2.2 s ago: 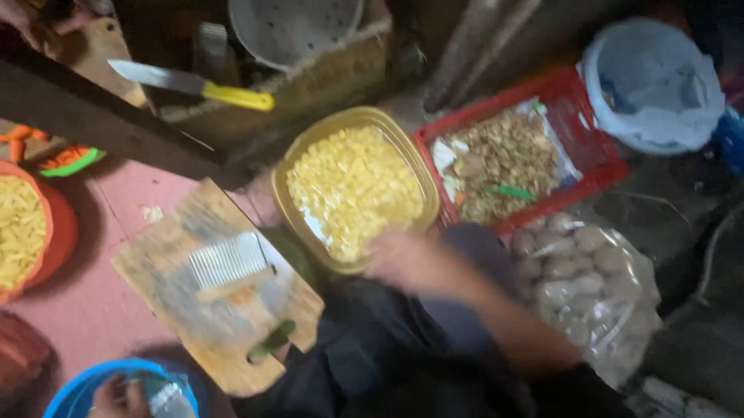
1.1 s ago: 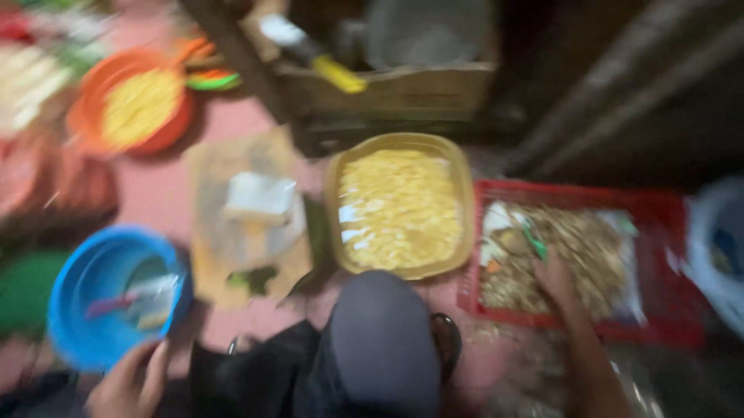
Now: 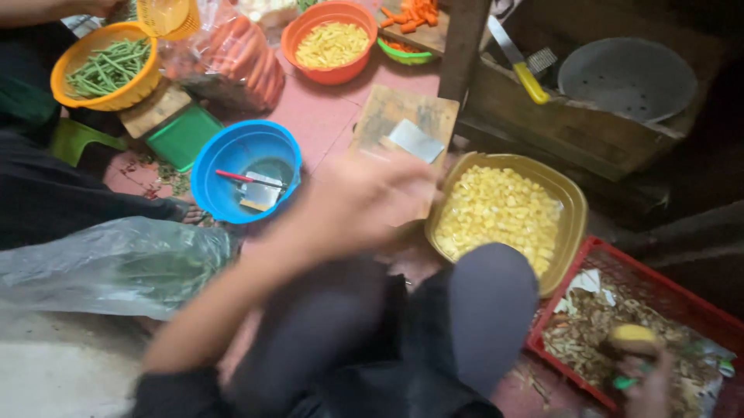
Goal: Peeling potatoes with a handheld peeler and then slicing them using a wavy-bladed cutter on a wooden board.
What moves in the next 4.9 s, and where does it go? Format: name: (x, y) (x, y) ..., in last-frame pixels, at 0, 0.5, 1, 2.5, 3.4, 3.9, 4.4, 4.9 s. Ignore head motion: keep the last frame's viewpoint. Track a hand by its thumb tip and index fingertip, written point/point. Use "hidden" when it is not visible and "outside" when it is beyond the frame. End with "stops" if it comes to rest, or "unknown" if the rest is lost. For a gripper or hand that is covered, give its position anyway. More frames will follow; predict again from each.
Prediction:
green handheld peeler: (628, 379) outside outside outside outside outside outside outside
potato: (632, 339) outside outside outside outside outside outside outside
left hand: (417, 196)/(427, 177) (676, 310)/(701, 312) (719, 295)/(724, 335) (660, 264)/(651, 284) (667, 265)/(659, 279) (657, 269)/(651, 284) (661, 267)/(672, 290) (649, 279)/(653, 301)
right hand: (658, 343)/(638, 337) outside outside (675, 354)/(674, 365) (686, 352)/(681, 364) (668, 329)/(669, 339) (699, 358)/(711, 357) (683, 354)/(697, 353)

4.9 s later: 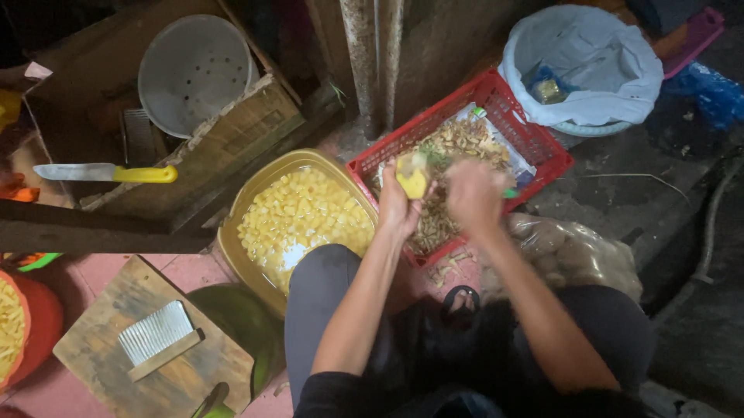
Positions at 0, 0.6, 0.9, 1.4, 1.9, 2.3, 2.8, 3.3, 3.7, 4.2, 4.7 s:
green handheld peeler: (451, 165) (457, 164) (446, 175) (449, 170) (479, 140) (435, 168) (462, 160) (452, 159) (456, 155) (450, 165) (434, 174)
left hand: (392, 161)/(412, 162) (397, 163)/(411, 158) (388, 159)/(403, 151) (393, 156)/(406, 154) (393, 160)/(407, 154) (392, 158)/(408, 155) (385, 164)/(404, 163) (385, 164)/(405, 162) (391, 159)/(403, 158) (376, 154)/(399, 153) (379, 160)/(402, 159)
right hand: (458, 168)/(459, 159) (458, 171)/(460, 166) (447, 179)/(453, 180) (452, 173)/(457, 171) (473, 149)/(477, 144) (436, 171)/(439, 162) (456, 163)/(461, 154) (454, 165)/(456, 160) (425, 176)/(465, 148) (445, 169)/(454, 160) (435, 177)/(440, 171)

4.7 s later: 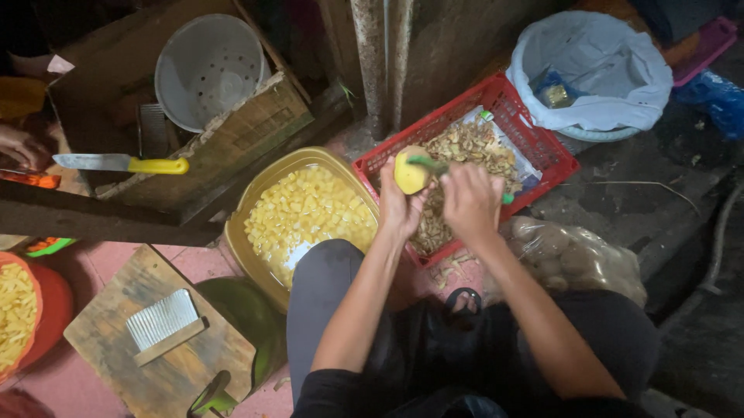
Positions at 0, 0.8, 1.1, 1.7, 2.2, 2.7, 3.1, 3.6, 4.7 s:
green handheld peeler: (443, 170) (478, 155) (458, 158) (480, 148) (456, 163) (453, 165) (499, 151) (464, 168) (437, 175)
potato: (412, 170) (412, 173) (417, 176) (427, 172) (426, 164) (423, 169) (427, 172) (419, 163) (417, 169)
left hand: (388, 154)/(411, 155) (392, 150)/(414, 158) (396, 154)/(409, 155) (420, 162)/(413, 149) (448, 188)/(421, 149) (444, 187)/(420, 150) (439, 187)/(420, 147) (399, 143)/(417, 150) (399, 151)/(413, 154)
right hand: (443, 173)/(449, 168) (473, 164)/(478, 161) (459, 168)/(464, 168) (478, 156)/(484, 152) (458, 170)/(464, 173) (458, 170)/(464, 173) (488, 163)/(501, 154) (463, 173)/(471, 174) (443, 177)/(448, 177)

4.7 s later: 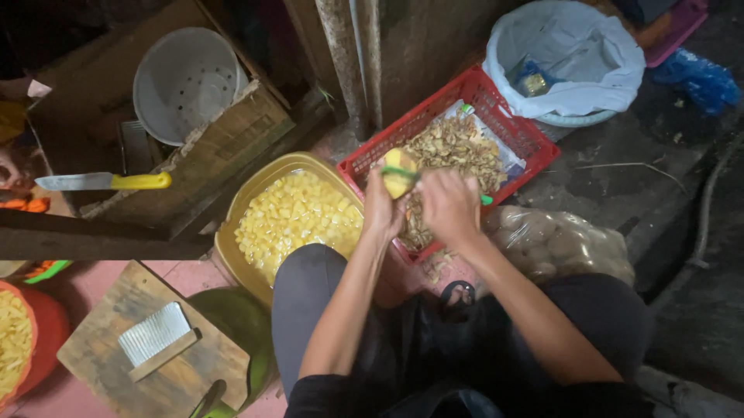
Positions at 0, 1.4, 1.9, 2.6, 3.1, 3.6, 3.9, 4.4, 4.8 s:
green handheld peeler: (418, 178) (410, 175) (417, 170) (414, 171) (449, 149) (427, 159) (432, 158) (422, 174) (433, 175)
left hand: (379, 156)/(393, 158) (371, 157)/(378, 156) (373, 162)/(380, 161) (371, 160)/(388, 162) (377, 168)/(385, 162) (372, 164)/(378, 158) (372, 166)/(377, 159) (376, 166)/(382, 159) (395, 176)/(384, 141)
right hand: (425, 179)/(430, 178) (412, 182)/(413, 176) (418, 176)/(419, 170) (422, 171)/(425, 171) (441, 161)/(447, 159) (427, 170)/(433, 171) (431, 169)/(437, 169) (424, 174)/(431, 174) (430, 159)/(422, 159)

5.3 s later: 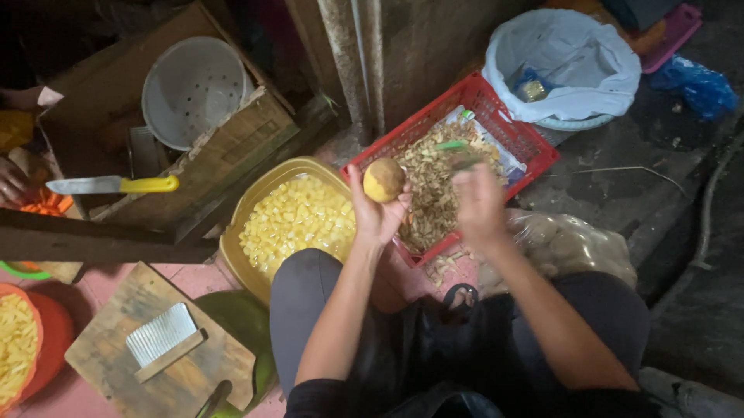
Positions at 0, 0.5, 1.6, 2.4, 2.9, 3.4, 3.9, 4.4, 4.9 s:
green handheld peeler: (467, 160) (414, 195) (418, 169) (424, 163) (425, 167) (429, 185) (436, 169) (448, 156) (447, 157)
left hand: (352, 164)/(390, 161) (361, 166)/(386, 168) (380, 169)/(396, 173) (372, 165)/(379, 165) (366, 167)/(375, 167) (368, 168)/(375, 168) (362, 164)/(371, 165) (361, 169)/(376, 174) (371, 172)/(388, 174)
right hand: (454, 167)/(450, 166) (411, 199)/(411, 185) (420, 178)/(422, 171) (430, 171)/(434, 169) (438, 176)/(438, 173) (433, 184)/(425, 193) (433, 177)/(438, 172) (443, 166)/(448, 162) (445, 167)/(447, 162)

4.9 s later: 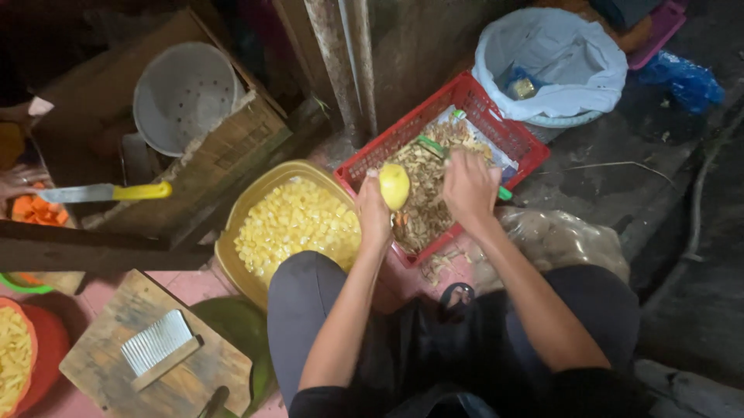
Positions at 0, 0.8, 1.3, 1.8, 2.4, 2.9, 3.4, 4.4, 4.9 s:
green handheld peeler: (446, 156) (426, 172) (428, 179) (437, 167) (424, 181) (421, 181) (420, 197) (465, 150) (428, 178)
potato: (394, 186) (396, 187) (388, 181) (391, 189) (394, 186) (392, 190) (397, 181) (403, 164) (399, 181)
left hand: (371, 170)/(388, 172) (378, 166)/(392, 169) (363, 167)/(386, 167) (366, 164)/(396, 176) (371, 164)/(396, 171) (372, 165)/(395, 170) (370, 166)/(399, 167) (418, 172)/(389, 150) (380, 165)/(401, 172)
right hand: (444, 166)/(446, 161) (430, 181)/(433, 171) (425, 184)/(430, 176) (436, 175)/(438, 169) (433, 177)/(429, 191) (425, 182)/(427, 174) (421, 198)/(420, 185) (460, 158)/(466, 153) (432, 181)/(436, 177)

